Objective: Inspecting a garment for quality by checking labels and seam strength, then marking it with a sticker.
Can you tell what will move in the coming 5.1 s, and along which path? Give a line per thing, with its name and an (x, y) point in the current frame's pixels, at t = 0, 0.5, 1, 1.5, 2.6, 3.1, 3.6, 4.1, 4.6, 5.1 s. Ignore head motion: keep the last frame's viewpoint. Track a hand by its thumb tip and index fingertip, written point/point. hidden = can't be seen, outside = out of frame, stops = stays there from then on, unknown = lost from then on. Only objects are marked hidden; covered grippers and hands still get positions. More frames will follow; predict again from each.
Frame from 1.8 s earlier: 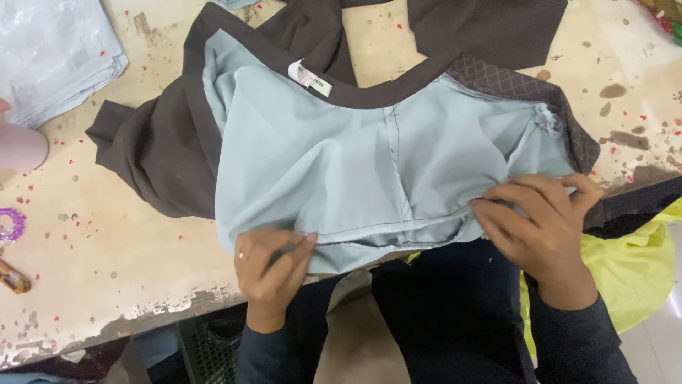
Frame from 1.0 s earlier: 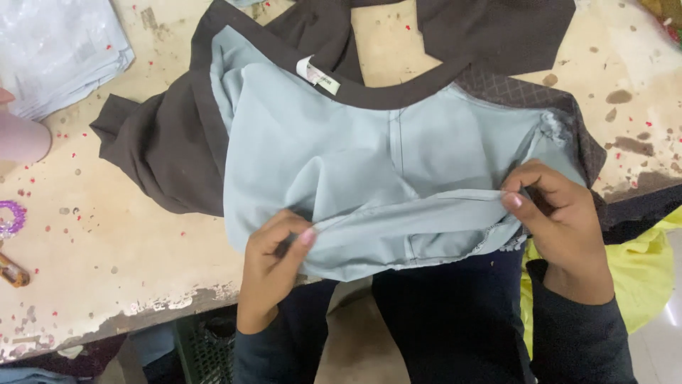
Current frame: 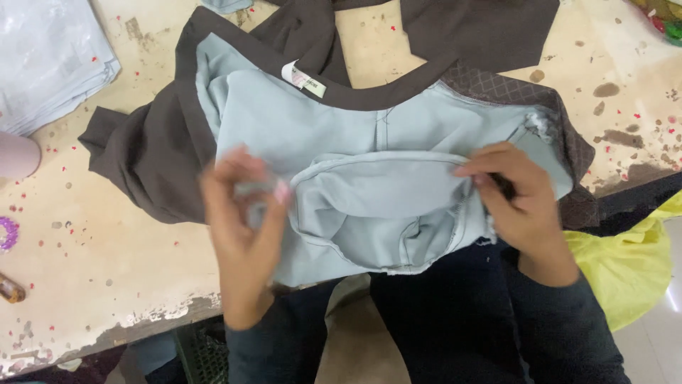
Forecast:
light blue and brown garment: (341, 171) (340, 163) (351, 165) (335, 170) (330, 160) (332, 158) (340, 150) (347, 144) (343, 151) (347, 146)
left hand: (286, 186)/(259, 155) (286, 91)/(275, 88) (328, 176)/(305, 144) (327, 180)/(296, 144) (332, 175)/(295, 138) (326, 175)/(293, 140) (325, 169)/(298, 134) (312, 221)/(296, 189) (281, 166)/(280, 164) (301, 157)/(278, 129)
right hand: (476, 174)/(460, 171) (446, 175)/(428, 175) (443, 171)/(427, 176) (441, 161)/(420, 161) (428, 123)/(417, 125) (442, 128)/(427, 133) (476, 138)/(463, 122) (495, 209)/(484, 191) (453, 213)/(443, 210) (442, 204)/(433, 199)

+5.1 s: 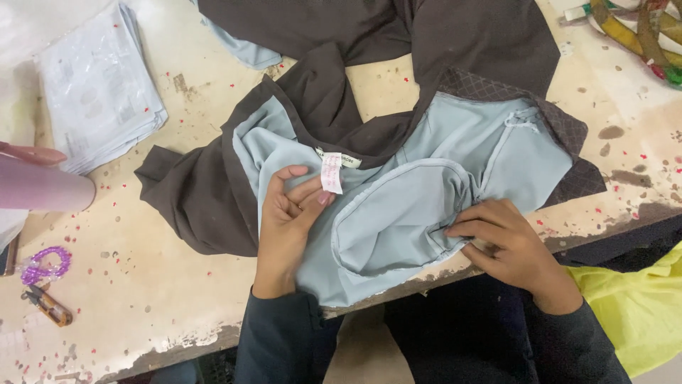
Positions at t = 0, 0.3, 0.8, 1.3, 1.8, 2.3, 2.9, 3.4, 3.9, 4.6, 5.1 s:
light blue and brown garment: (368, 187) (364, 188) (360, 187) (366, 199) (370, 203) (374, 199) (367, 196) (367, 168) (379, 170) (416, 206) (430, 214)
left hand: (326, 195)/(306, 170) (331, 199)/(314, 173) (324, 201)/(306, 171) (358, 262)/(351, 265) (332, 242)/(336, 254) (328, 262)/(337, 248) (307, 254)/(302, 233) (290, 232)/(240, 218) (159, 238)/(177, 201) (324, 196)/(318, 180) (267, 200)/(263, 196)
right hand: (456, 237)/(448, 232) (454, 237)/(446, 231) (454, 237)/(446, 232) (471, 237)/(472, 233) (478, 219)/(501, 237) (500, 225)/(483, 215) (468, 213)/(465, 194) (371, 227)/(360, 181) (663, 104)/(652, 59) (428, 197)/(429, 176) (484, 193)/(478, 160)

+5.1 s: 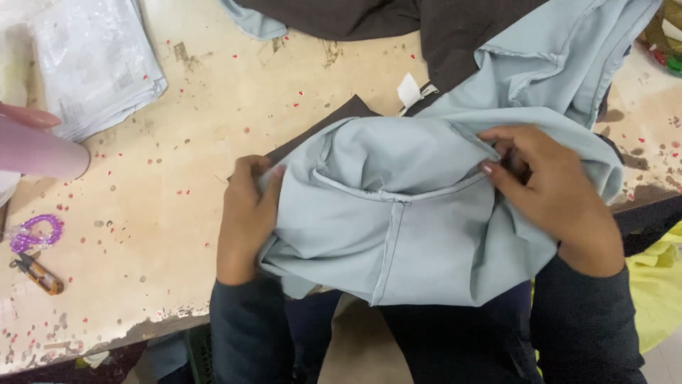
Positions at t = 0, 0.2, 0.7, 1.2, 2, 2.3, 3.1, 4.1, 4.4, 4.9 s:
left hand: (273, 164)/(268, 162) (284, 176)/(289, 159) (350, 214)/(335, 214) (316, 232)/(310, 240) (322, 254)/(315, 265) (320, 233)/(309, 210) (275, 224)/(271, 218) (293, 219)/(306, 241) (284, 208)/(293, 235) (327, 240)/(317, 235)
right hand: (491, 164)/(486, 131) (486, 170)/(480, 153) (444, 211)/(447, 220) (461, 216)/(455, 218) (455, 240)/(464, 251) (486, 215)/(498, 200) (518, 220)/(507, 229) (491, 210)/(488, 199) (493, 207)/(490, 192) (479, 218)/(475, 204)

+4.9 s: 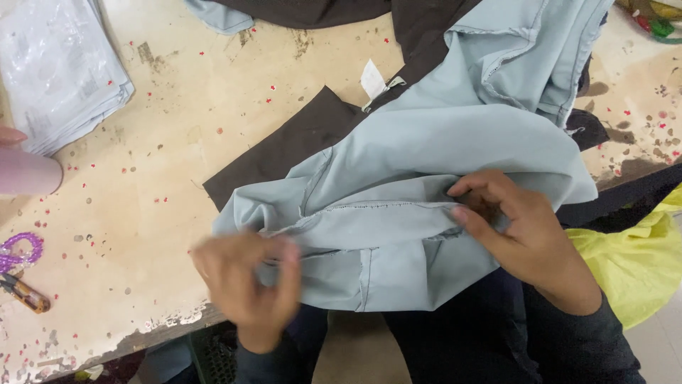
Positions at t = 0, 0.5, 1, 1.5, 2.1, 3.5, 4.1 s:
light blue and brown garment: (416, 176) (412, 178) (415, 176) (411, 176) (395, 181) stops
left hand: (299, 248)/(288, 244) (364, 255)/(370, 269) (369, 264)/(371, 282) (279, 276)/(256, 282) (312, 261)/(262, 263) (291, 268)/(283, 271) (289, 259)/(296, 273)
right hand: (459, 211)/(455, 197) (496, 185)/(493, 178) (496, 171)/(486, 174) (506, 167)/(500, 166) (350, 218)/(345, 214) (425, 177)/(409, 175) (455, 159)/(436, 167)

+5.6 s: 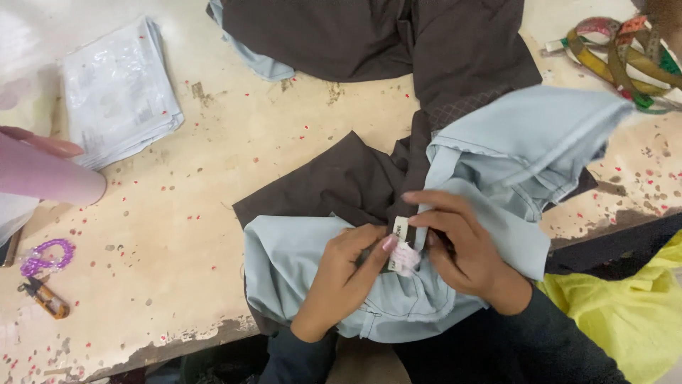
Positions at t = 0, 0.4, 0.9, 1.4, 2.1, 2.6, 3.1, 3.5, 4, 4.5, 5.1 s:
light blue and brown garment: (410, 213) (418, 214) (416, 213) (416, 212) (419, 224) (472, 244) (406, 160) (369, 215) (411, 219) (453, 199) (373, 214)
left hand: (392, 240)/(394, 252) (396, 241)/(409, 220) (389, 241)/(401, 235) (394, 239)/(408, 234) (425, 325)/(397, 226) (522, 303)/(563, 224) (309, 182)/(289, 127) (460, 378)/(480, 244) (370, 288)/(359, 201) (280, 210)/(293, 215) (420, 255)/(376, 205)
right hand: (427, 243)/(411, 224) (412, 248)/(419, 239) (435, 235)/(432, 236) (432, 225)/(434, 238) (495, 251)/(469, 203) unknown

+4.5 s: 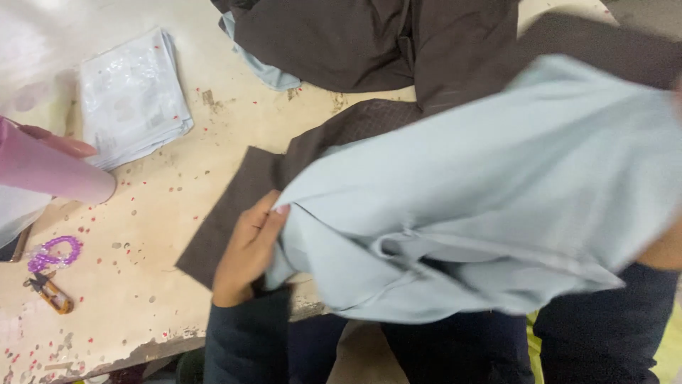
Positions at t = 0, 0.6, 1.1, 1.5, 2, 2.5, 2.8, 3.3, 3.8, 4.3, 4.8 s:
light blue and brown garment: (448, 203) (372, 217) (356, 186) (360, 189) (361, 182) (360, 182) (357, 184) (360, 182) (356, 185) (359, 184) (359, 173)
measuring tape: (607, 78) (607, 78) (607, 78) (607, 78) (618, 73) (574, 101) (581, 109) stops
roll of white tape with red core: (583, 56) (583, 56) (583, 56) (583, 56) (583, 56) (583, 56) (585, 56) (623, 58) (681, 16) (656, 33) (405, 259)
left hand: (285, 209)/(296, 215) (417, 257)/(376, 208) (312, 224)/(330, 212) (322, 268)/(335, 241) (329, 260)/(315, 230) (324, 257)/(309, 232) (326, 258)/(311, 232) (326, 259)/(313, 234) (328, 263)/(316, 235) (330, 260)/(317, 233) (382, 302)/(356, 257)

